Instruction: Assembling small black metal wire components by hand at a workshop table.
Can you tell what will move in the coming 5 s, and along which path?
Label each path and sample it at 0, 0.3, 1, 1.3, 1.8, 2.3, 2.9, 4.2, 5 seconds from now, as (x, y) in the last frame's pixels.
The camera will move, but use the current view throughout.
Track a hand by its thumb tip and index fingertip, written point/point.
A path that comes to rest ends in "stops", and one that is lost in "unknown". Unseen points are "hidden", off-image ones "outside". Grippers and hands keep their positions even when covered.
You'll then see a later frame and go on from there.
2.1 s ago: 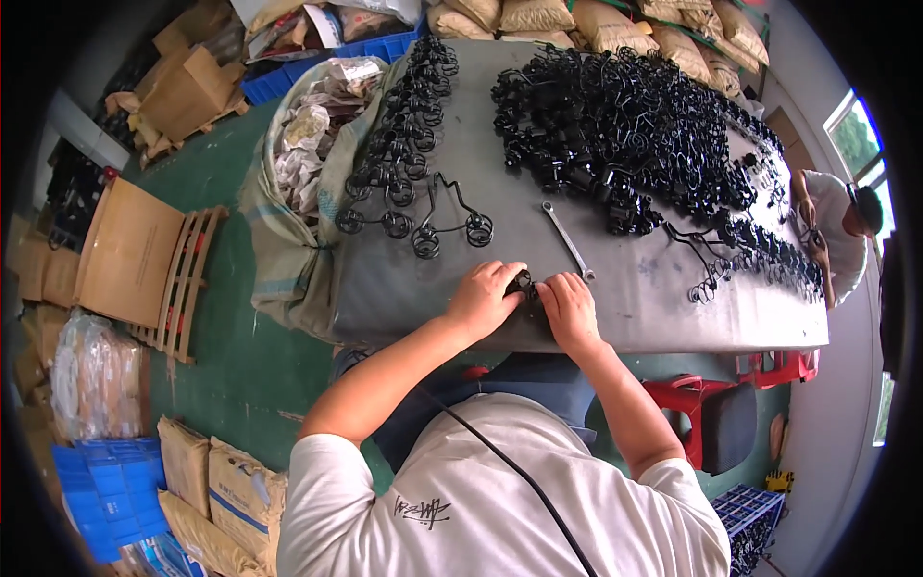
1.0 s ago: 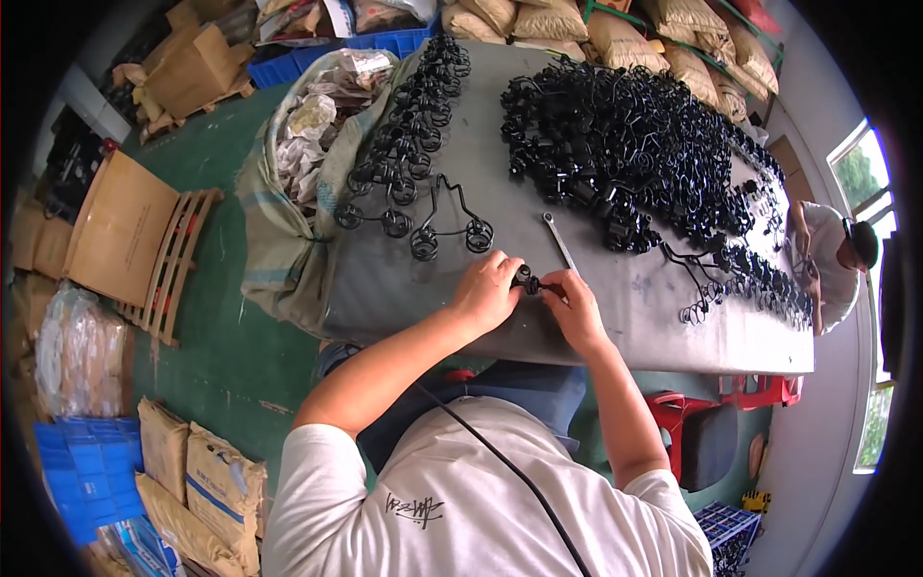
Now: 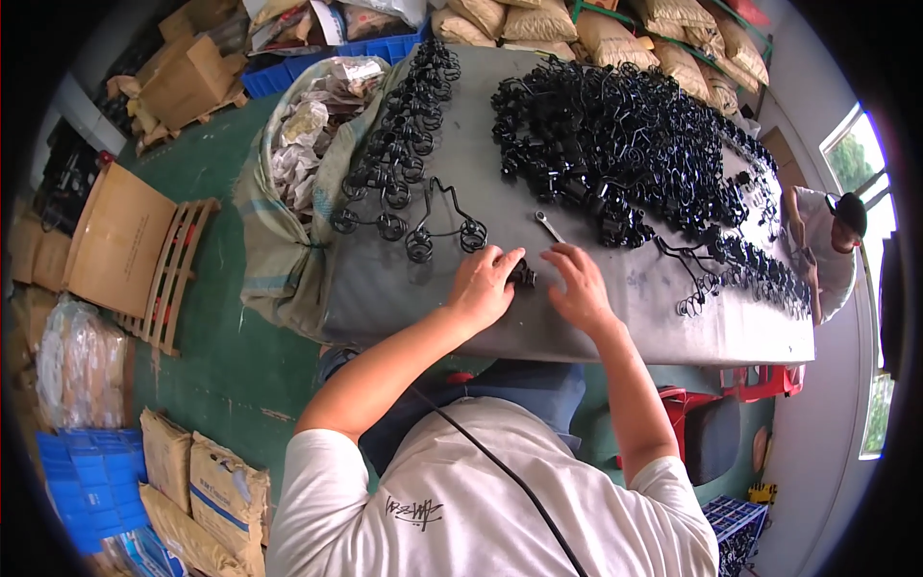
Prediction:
black metal clamp: (521, 273) (521, 272) (520, 266) (515, 248) (483, 248) (484, 243) (479, 243) stops
black wire frame with two coil springs: (444, 224) (444, 224) (450, 217) (484, 260) (485, 280) stops
left hand: (509, 284)/(521, 251) (506, 285)/(515, 252) (444, 231)/(440, 223) (474, 273)/(469, 266) (466, 246)/(461, 239) (471, 246)/(470, 247) (470, 259)/(462, 244) (482, 261)/(480, 227) (476, 262)/(473, 231)
right hand: (550, 276)/(548, 257) (541, 286)/(541, 266) (537, 278)/(529, 251) (540, 259)/(530, 229) (508, 255)/(493, 229) (504, 248)/(488, 225) (502, 246)/(486, 224) (522, 253)/(509, 221) (550, 240)/(548, 236)

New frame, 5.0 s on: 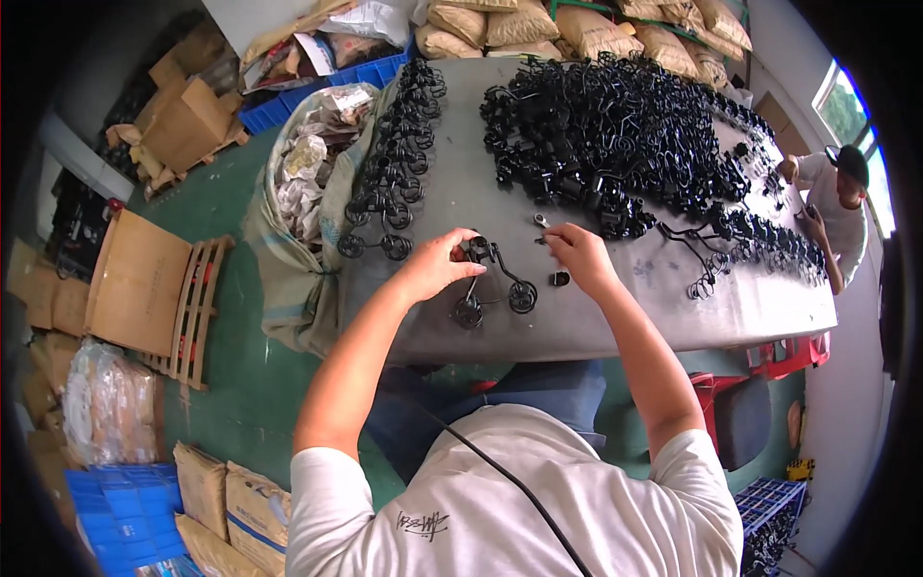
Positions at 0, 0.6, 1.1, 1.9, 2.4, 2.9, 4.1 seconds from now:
black metal clamp: (477, 250) (473, 250) (479, 254) (478, 249) (473, 250) (454, 259) (465, 258)
black wire frame with two coil springs: (492, 286) (490, 288) (491, 289) (495, 280) (486, 282) (473, 292) (479, 299)
small black clamp cap: (560, 278) (560, 278) (560, 278) (560, 278) (560, 278) hidden (506, 264)
small dark nut: (539, 241) (566, 256) stops
left hand: (481, 272)/(476, 241) (476, 272)/(472, 239) (480, 271)/(475, 240) (482, 260)/(460, 246) (475, 264)/(451, 246) (449, 267)/(442, 266) (456, 266)/(453, 268)
right hand: (550, 240)/(549, 237) (500, 250)/(502, 241) (494, 246)/(495, 239) (491, 240)/(493, 233) (486, 254)/(502, 223) (506, 269)/(514, 247) (509, 278)/(508, 256)

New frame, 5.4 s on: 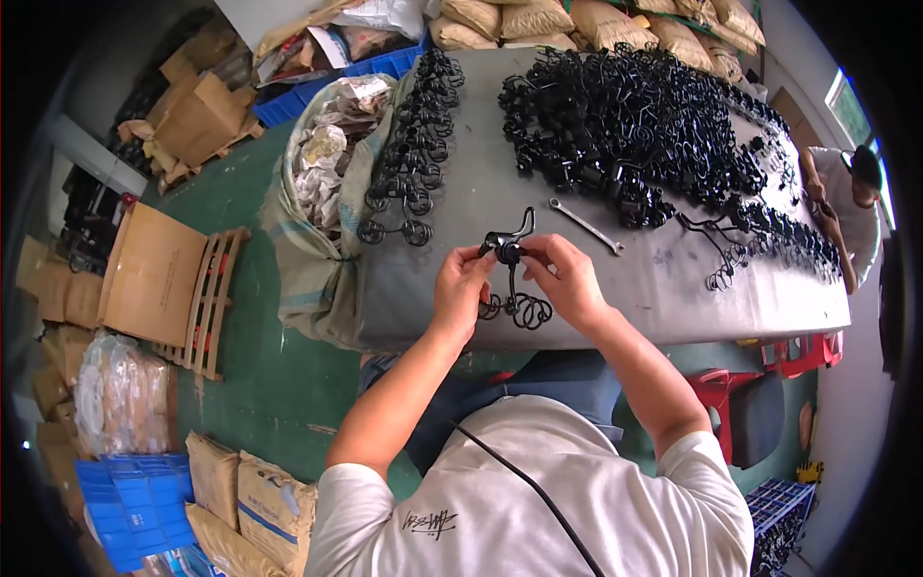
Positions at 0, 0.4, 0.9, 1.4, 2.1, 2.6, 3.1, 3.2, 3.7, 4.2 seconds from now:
black metal clamp: (500, 245) (507, 246) (510, 249) (512, 250) (515, 251) (520, 255) (521, 255) (521, 255) (519, 255) (507, 249)
black wire frame with two coil springs: (512, 288) (518, 287) (520, 290) (521, 289) (524, 294) (528, 297) (529, 298) (529, 297) (529, 297) (517, 283)
small black clamp cap: (509, 254) (515, 254) (517, 258) (519, 259) (524, 262) (528, 265) (529, 265) (531, 265) (529, 265) (522, 252)
left hand: (492, 253)/(485, 252) (499, 252)/(490, 250) (504, 254)/(493, 252) (505, 255)/(495, 253) (509, 258)/(497, 255) (514, 262)/(504, 257) (514, 263)/(502, 257) (515, 262)/(502, 257) (516, 263)/(502, 257) (503, 261)/(484, 251)
right hand: (532, 262)/(531, 246) (535, 262)/(532, 248) (542, 270)/(534, 255) (537, 267)/(537, 255) (542, 273)/(542, 261) (541, 266)/(554, 268) (543, 265)/(557, 272) (543, 265)/(557, 270) (543, 266)/(553, 268) (586, 230)/(586, 210)

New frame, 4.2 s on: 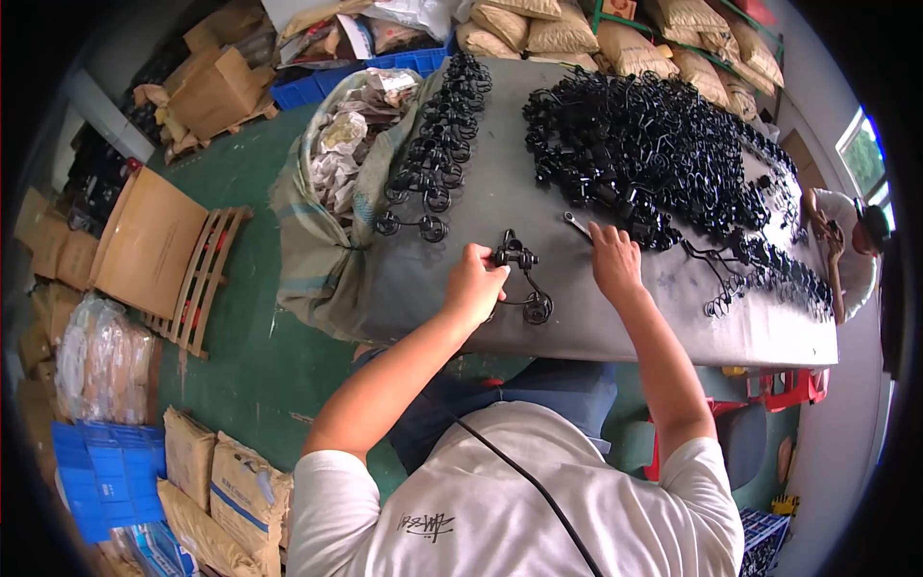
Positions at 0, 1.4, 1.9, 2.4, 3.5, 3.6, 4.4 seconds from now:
silver combination wrench: (588, 235) (568, 292) (591, 272) (545, 278) (605, 272) (600, 275) (572, 222)
left hand: (507, 266)/(489, 255) (510, 258)/(513, 246) (510, 262)/(514, 248) (507, 261)/(512, 242) stops
right hand: (589, 244)/(590, 225) (555, 287)/(554, 274) (584, 281)/(593, 253) (549, 285)/(546, 247) (592, 276)/(592, 268) (588, 277)/(588, 270) (553, 231)/(551, 241)

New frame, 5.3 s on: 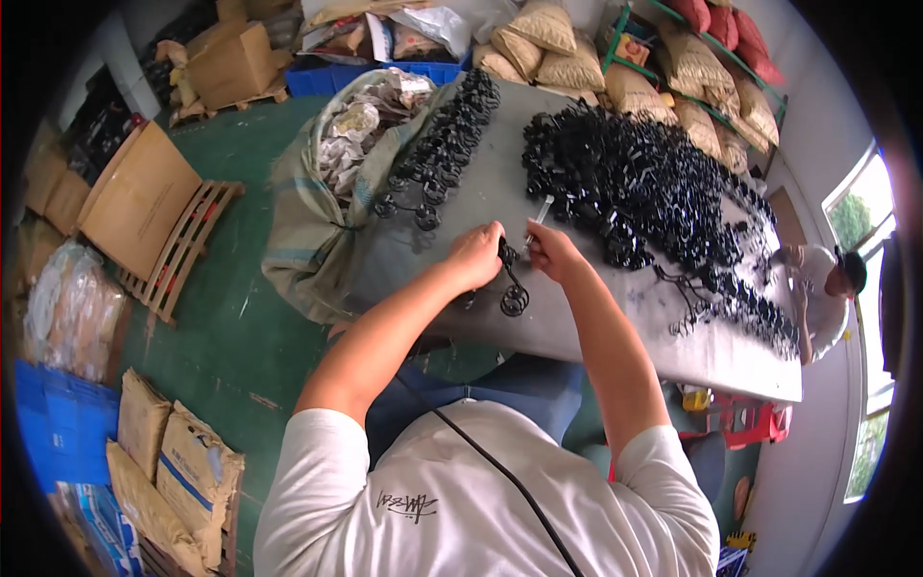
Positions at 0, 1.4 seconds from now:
black metal clamp: (506, 252) (394, 207)
black wire frame with two coil springs: (500, 284) (410, 230)
silver combination wrench: (537, 225) (551, 258)
left hand: (494, 258)/(497, 232) (400, 208)/(390, 193)
right hand: (531, 221)/(531, 237) (582, 251)/(590, 223)

